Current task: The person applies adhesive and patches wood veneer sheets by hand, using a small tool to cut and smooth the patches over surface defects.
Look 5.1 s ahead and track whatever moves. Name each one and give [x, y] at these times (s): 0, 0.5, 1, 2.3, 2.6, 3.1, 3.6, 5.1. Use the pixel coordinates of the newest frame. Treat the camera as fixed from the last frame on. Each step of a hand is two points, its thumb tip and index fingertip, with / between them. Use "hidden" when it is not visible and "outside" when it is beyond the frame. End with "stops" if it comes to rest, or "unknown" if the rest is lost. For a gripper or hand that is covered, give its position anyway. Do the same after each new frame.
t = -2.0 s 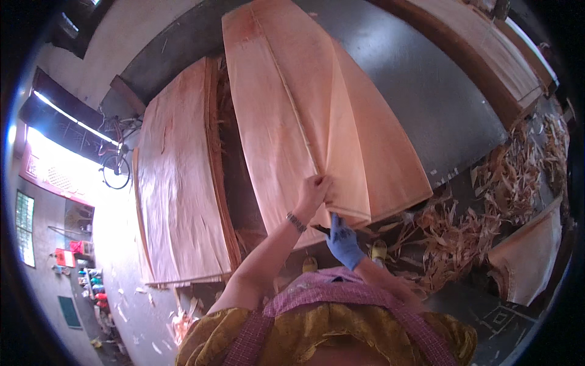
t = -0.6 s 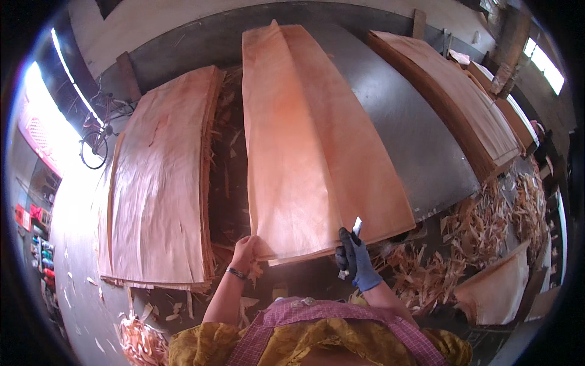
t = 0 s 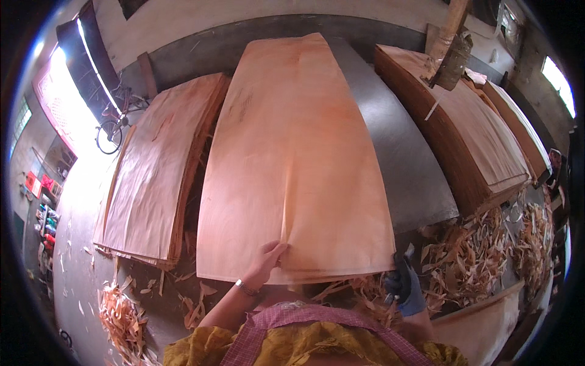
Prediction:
large veneer sheet with a hole: [292, 156] [322, 127] [361, 129] [373, 148] [371, 142] [376, 149] [371, 151] [409, 125]
small knife: [408, 254] [434, 194] [449, 207] [430, 220] [428, 209] [410, 216] [387, 219] [493, 318]
long thin wooden stick: hidden hidden hidden [399, 150] [390, 123] [381, 133] [356, 147] hidden
smaller spare veneer sheet: [475, 329] [475, 329] [475, 329] [475, 329] [475, 329] [475, 329] [475, 329] [502, 321]
left hand: [283, 241]/[289, 247] [359, 181]/[360, 186] [381, 207]/[375, 210] [351, 219]/[346, 224] [340, 220]/[340, 225] [304, 222]/[307, 225] [300, 230]/[302, 231] [478, 290]/[475, 290]
right hand: [401, 256]/[401, 266] [430, 190]/[430, 196] [447, 209]/[451, 203] [429, 220]/[431, 217] [426, 211]/[435, 202] [407, 223]/[419, 211] [387, 221]/[388, 216] [494, 314]/[491, 318]

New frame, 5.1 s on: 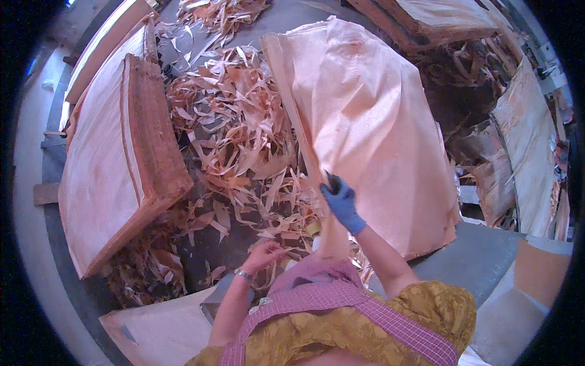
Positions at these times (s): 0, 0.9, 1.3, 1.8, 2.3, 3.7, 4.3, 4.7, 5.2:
small knife: [330, 179] [85, 227] [105, 211] [74, 260] [77, 296] [139, 341] [124, 347] [123, 319] [118, 308]
smaller spare veneer sheet: [338, 137] [111, 206] [78, 246] [84, 290] [95, 327] [164, 354] [168, 356] [153, 340] [149, 330]
left hand: [281, 251]/[281, 249] [136, 228]/[132, 223] [69, 287]/[67, 286] [96, 319]/[93, 307] [109, 351]/[111, 351] [175, 340]/[177, 337] [162, 346]/[163, 344] [157, 324]/[159, 321] [156, 317]/[158, 312]
right hand: [322, 186]/[329, 179] [86, 244]/[89, 237] [111, 219]/[92, 192] [78, 265]/[75, 261] [80, 296]/[78, 296] [138, 337]/[141, 346] [123, 348]/[123, 351] [122, 321]/[124, 324] [118, 310]/[120, 313]

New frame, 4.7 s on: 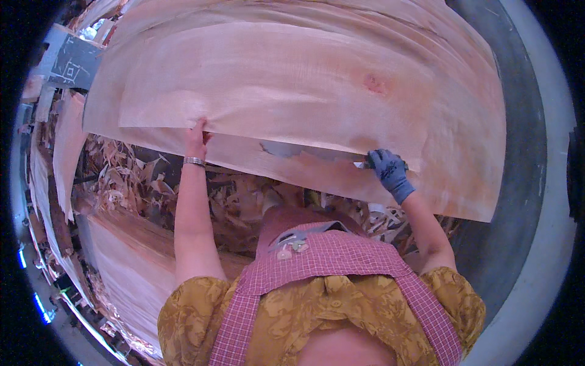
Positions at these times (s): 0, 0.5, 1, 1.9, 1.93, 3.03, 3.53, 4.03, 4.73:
small knife: [364, 165] [356, 191] [368, 176] [251, 129] [255, 131] [407, 168] [248, 104] [338, 101] [389, 169]
smaller spare veneer sheet: [274, 87] [280, 111] [269, 117] stops
left hand: [204, 117]/[203, 121] [209, 129]/[205, 134] [257, 129]/[235, 115] [236, 121]/[233, 108] [236, 121]/[233, 108] [246, 123]/[222, 110] [251, 117]/[236, 88] [302, 117]/[298, 95] [353, 140]/[355, 122]
right hand: [375, 162]/[373, 154] [364, 188]/[364, 181] [362, 175]/[372, 166] [259, 142]/[262, 130] [262, 147]/[265, 134] [406, 172]/[403, 167] [252, 105]/[248, 103] [348, 108]/[349, 104] [394, 174]/[395, 167]

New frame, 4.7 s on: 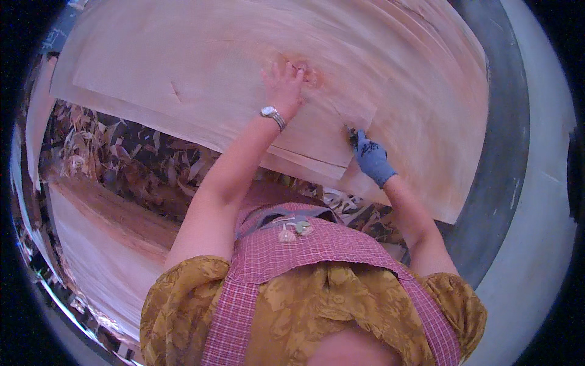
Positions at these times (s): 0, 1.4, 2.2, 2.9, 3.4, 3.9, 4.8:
small knife: [352, 135] [352, 46] [292, 108] [298, 120] [310, 122] [309, 117] [217, 104]
smaller spare veneer sheet: [224, 69] [205, 40] [175, 54] [188, 45] [167, 10] outside [159, 4]
rounded veneer patch: hidden [257, 108] [257, 108] [257, 108] [263, 120] [273, 123] [266, 108]
left hand: [311, 96]/[315, 76] [275, 110]/[270, 87] [209, 43]/[209, 22] [174, 11]/[178, 5] outside [217, 83]/[224, 82] [177, 94]/[178, 93]
right hand: [357, 141]/[359, 133] [351, 51]/[359, 47] [297, 112]/[305, 110] [301, 121]/[312, 112] [310, 128]/[320, 120] [308, 123]/[319, 114] [210, 115]/[217, 101]

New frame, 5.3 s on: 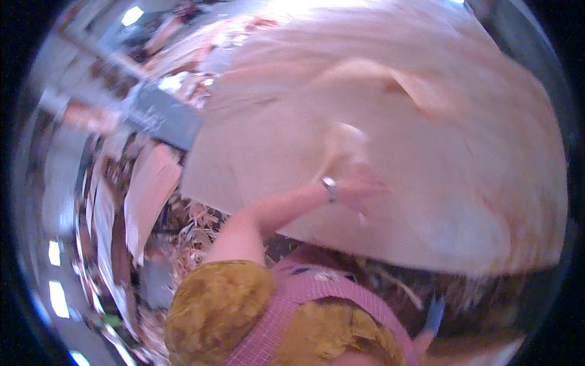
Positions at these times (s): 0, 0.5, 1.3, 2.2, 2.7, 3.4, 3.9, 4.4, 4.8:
small knife: [397, 209] [365, 185] [144, 81] [270, 200] [397, 258] [429, 240] [432, 275] [505, 265] [505, 269]
white tape strip: hidden [126, 104] [144, 116] [185, 216] [394, 224] [423, 209] [432, 260] [496, 277] [503, 262]
left hand: [373, 205]/[386, 190] [148, 113]/[139, 115] [185, 135]/[198, 131] [243, 178]/[251, 180] [412, 184]/[408, 178] [406, 197]/[414, 190] [416, 260]/[431, 249] [452, 254]/[463, 244] [489, 254]/[501, 247]
right hand: [435, 293]/[437, 288] [348, 192]/[351, 187] [140, 87]/[142, 86] [239, 189]/[259, 174] [384, 254]/[382, 250] [422, 243]/[423, 245] [425, 280]/[424, 278] [497, 266]/[498, 259] [498, 267]/[497, 264]

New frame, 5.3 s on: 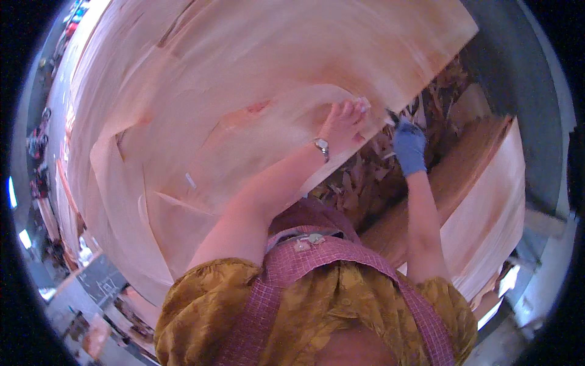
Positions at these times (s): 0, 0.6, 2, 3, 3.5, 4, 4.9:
large veneer sheet with a hole: [201, 105] [201, 105] [201, 105] [192, 139] [228, 155] [240, 157] [220, 152]
small knife: [393, 117] [263, 95] [304, 171] [300, 45] [365, 76] [361, 71] [245, 68]
smaller spare veneer sheet: [123, 178] [123, 178] [123, 178] [123, 178] [123, 178] [123, 178] [183, 204]
white tape strip: [390, 154] [301, 142] [304, 202] [242, 253] [283, 281] [284, 282] [186, 273]
left hand: [360, 137]/[364, 114] [256, 131]/[249, 111] [273, 149]/[263, 132] [181, 220]/[168, 224] [222, 245]/[205, 248] [224, 244]/[210, 248] [147, 230]/[137, 228]
right hand: [398, 129]/[401, 125] [257, 106]/[262, 105] [309, 194]/[299, 183] [306, 48]/[302, 33] [368, 81]/[366, 67] [367, 76]/[361, 58] [256, 65]/[245, 56]

